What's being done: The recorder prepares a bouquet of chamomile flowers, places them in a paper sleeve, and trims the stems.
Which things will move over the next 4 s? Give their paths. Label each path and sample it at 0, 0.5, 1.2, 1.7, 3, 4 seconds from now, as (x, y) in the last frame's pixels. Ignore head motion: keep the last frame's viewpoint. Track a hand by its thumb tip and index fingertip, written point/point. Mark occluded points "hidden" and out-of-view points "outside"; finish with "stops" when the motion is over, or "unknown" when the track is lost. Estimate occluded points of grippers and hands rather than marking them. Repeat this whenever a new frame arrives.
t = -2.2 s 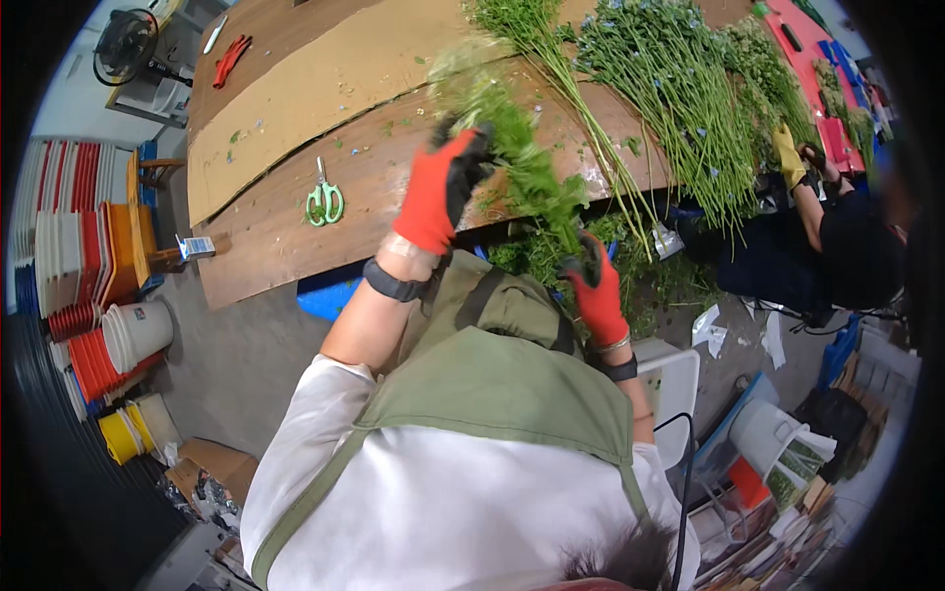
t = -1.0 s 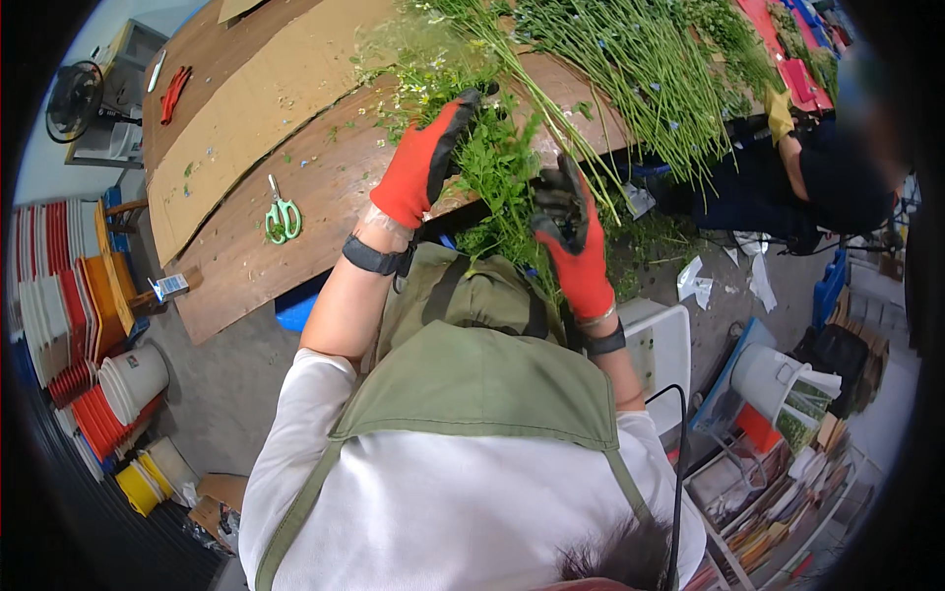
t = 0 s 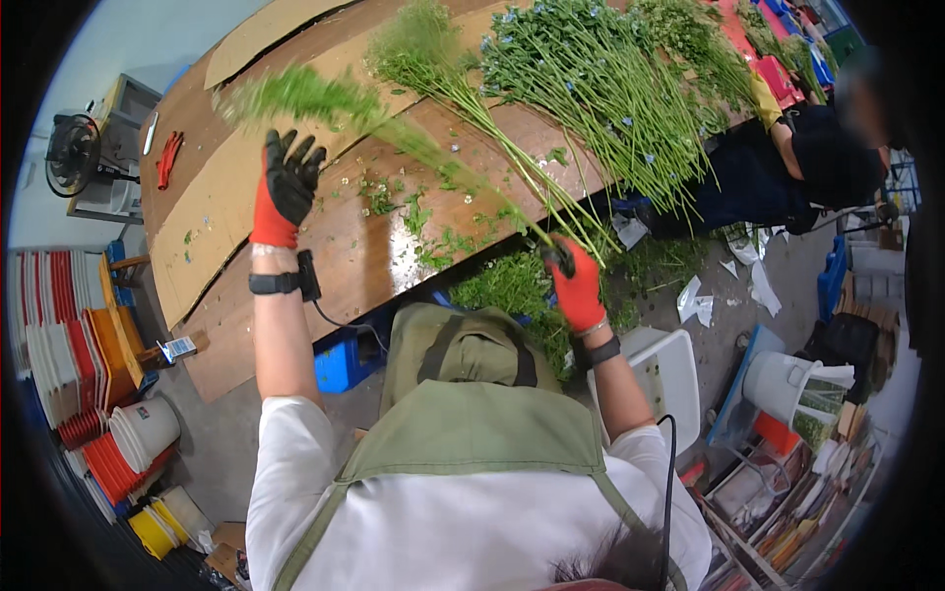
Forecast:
loose leafy chamomile bunch: (391, 130) (455, 94) (504, 96) (504, 96) (504, 96) hidden
left hand: (283, 148)/(293, 134) (374, 258)/(374, 254) (359, 165)/(329, 152) (439, 204)/(433, 174) (491, 328)/(485, 300) (681, 446)/(678, 437)
right hand: (546, 263)/(551, 239) (537, 184)/(549, 165) (537, 205)/(551, 175) (513, 376)/(526, 361) (495, 464)/(499, 459) (529, 523)/(528, 520)

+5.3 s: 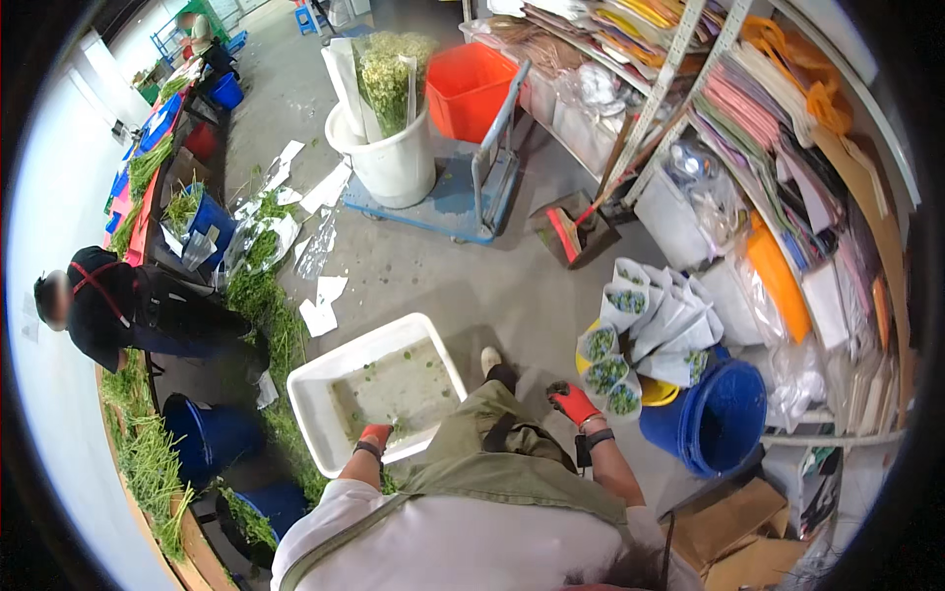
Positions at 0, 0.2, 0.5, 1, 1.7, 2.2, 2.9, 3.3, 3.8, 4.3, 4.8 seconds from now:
long-stemmed chamomile bunch: (349, 92) (349, 92) (349, 92) (349, 92) (349, 92) (350, 83) (327, 89) (311, 91) (318, 101) (351, 108) (361, 110)
white paper sleeve: (345, 81) (345, 81) (345, 81) (345, 81) (345, 81) (347, 77) (336, 90) (324, 98) (331, 105) (365, 107) (365, 110)
left hand: (395, 427)/(391, 431) (395, 361)/(392, 366) (412, 203)/(404, 207) (384, 222)/(378, 234) (338, 155)/(336, 165) (326, 16)/(314, 8) (305, 33)/(301, 27) (292, 39)/(287, 35) (294, 45)/(290, 38) (313, 48)/(310, 35) (323, 42)/(324, 32)
right hand: (550, 395)/(550, 391) (542, 326)/(541, 326) (484, 177)/(493, 169) (404, 41)/(402, 12) (373, 31)/(366, 29) (363, 36)/(356, 23) (362, 32)/(354, 20) (357, 34)/(352, 21) (361, 38)/(354, 25) (350, 43)/(335, 37) (350, 43)/(336, 34)

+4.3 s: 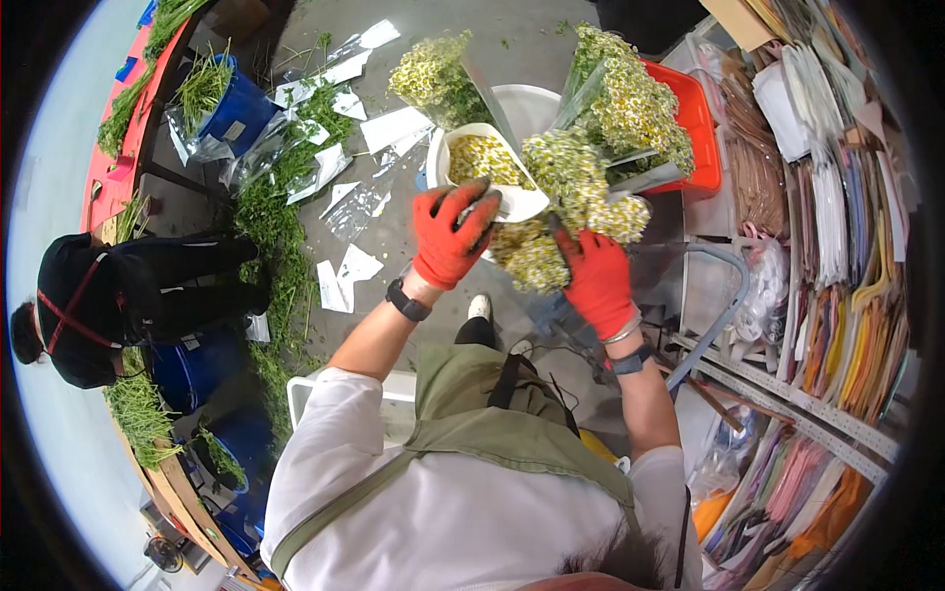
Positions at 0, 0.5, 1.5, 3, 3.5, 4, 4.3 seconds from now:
long-stemmed chamomile bunch: (481, 163) (498, 180) (424, 433) outside outside outside outside
white paper sleeve: (505, 195) (505, 205) (422, 428) outside outside outside outside
chamomile bundle in plastic sleeves: (558, 207) (572, 186) (505, 305) (335, 577) (344, 574) (321, 564) (299, 556)
left hand: (483, 226)/(498, 197) (519, 251)/(540, 230) (545, 419)/(539, 386) outside outside outside outside
right hand: (572, 269)/(554, 227) (572, 265)/(560, 221) (547, 568)/(530, 579) outside outside outside outside

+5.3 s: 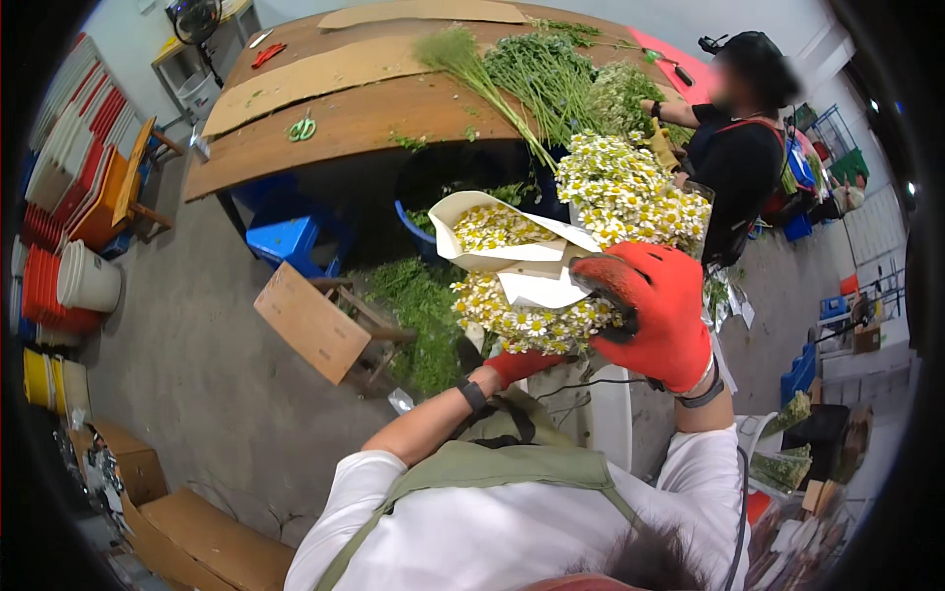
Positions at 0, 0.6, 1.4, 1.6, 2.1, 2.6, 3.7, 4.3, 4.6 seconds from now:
green-handled scissors: (303, 127) (303, 127) (303, 127) (303, 127) (303, 127) (303, 127) (303, 127) (316, 35) (310, 43)
long-stemmed chamomile bunch: (499, 230) (487, 5) (393, 0) (380, 1) outside outside (425, 8) (398, 57) (398, 57)
white paper sleeve: (517, 260) (495, 8) hidden hidden hidden outside outside (384, 15) (384, 15)
chamomile bundle in plastic sleeves: (598, 236) (545, 32) outside (370, 15) (374, 11) (365, 8) (347, 11) (347, 21) (347, 21)
left hand: (564, 358)/(567, 333) (542, 102)/(542, 91) outside (347, 0)/(361, 2) (368, 4)/(354, 15) (365, 15)/(364, 22) (376, 11)/(365, 3) (324, 40)/(306, 37) (314, 42)/(303, 46)
right hand: (592, 323)/(577, 266) outside outside outside (384, 9)/(397, 2) (366, 7)/(374, 2) outside (400, 26)/(395, 30) (400, 19)/(400, 23)

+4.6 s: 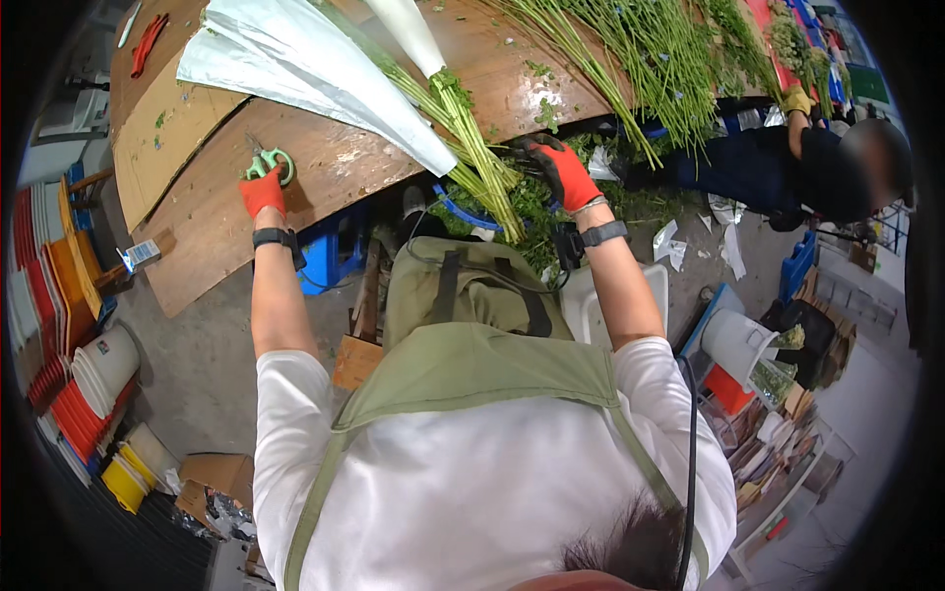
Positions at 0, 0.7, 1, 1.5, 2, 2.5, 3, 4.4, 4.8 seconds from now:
green-handled scissors: (266, 163) (468, 129) (467, 120) (465, 98) (498, 120) (503, 131) (510, 133) (453, 70) (451, 69)
long-stemmed chamomile bunch: (428, 62) (428, 62) (428, 62) (428, 62) (432, 61) (441, 51) (455, 44) (461, 66) (461, 68)
white paper sleeve: (405, 30) (405, 30) (405, 30) (405, 30) outside outside outside outside (428, 5)
left hand: (278, 161)/(254, 172) (454, 134)/(449, 129) (452, 109)/(439, 102) (462, 80)/(442, 75) (440, 71)/(428, 71) (440, 55)/(438, 63) (456, 40)/(459, 41) (458, 85)/(436, 73) (457, 84)/(437, 73)
right hand: (534, 149)/(524, 141) (464, 166)/(483, 123) (469, 134)/(494, 87) (468, 104)/(470, 90) (495, 111)/(486, 100) (495, 127)/(500, 117) (495, 132)/(512, 113) (452, 83)/(479, 68) (457, 86)/(479, 65)

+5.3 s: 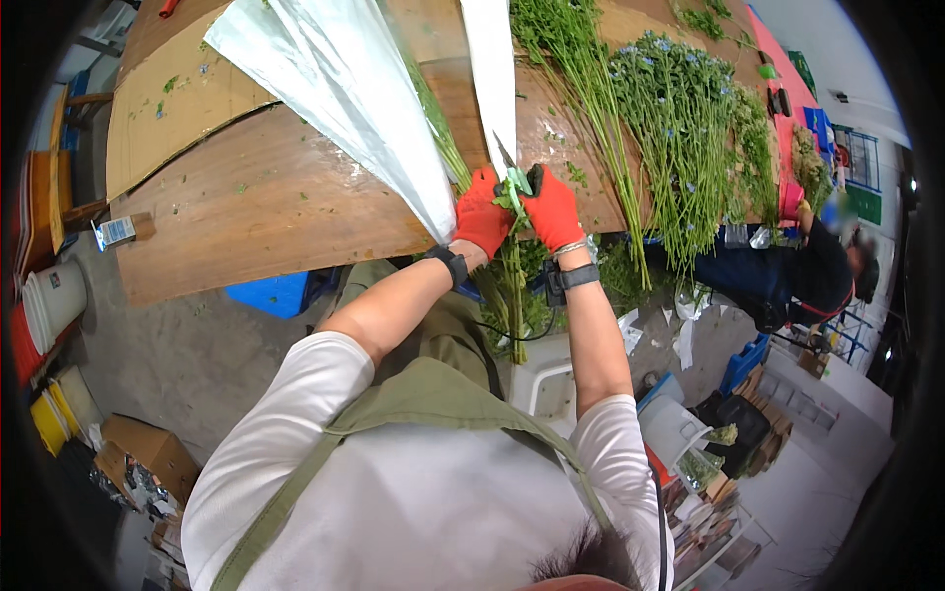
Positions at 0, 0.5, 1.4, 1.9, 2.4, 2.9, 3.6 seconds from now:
green-handled scissors: (511, 174) (500, 153) (588, 186) stops
long-stemmed chamomile bunch: (499, 148) (497, 137) (508, 124) (492, 97) (455, 50) (455, 50) (541, 111)
white paper sleeve: (492, 71) (491, 63) (502, 38) (585, 30) (592, 84) (188, 20) (166, 120)
left hand: (507, 203)/(496, 179) (520, 202)/(509, 181) (533, 196)/(504, 173) (532, 192)/(520, 164) (514, 167)/(555, 161) (217, 154)/(203, 118) (160, 203)/(128, 208)
right hand: (513, 188)/(534, 171) (503, 174)/(525, 159) (520, 133)/(534, 128) (674, 134)/(663, 136) (630, 229)/(648, 181) (534, 254)/(576, 206) (571, 274)/(586, 257)

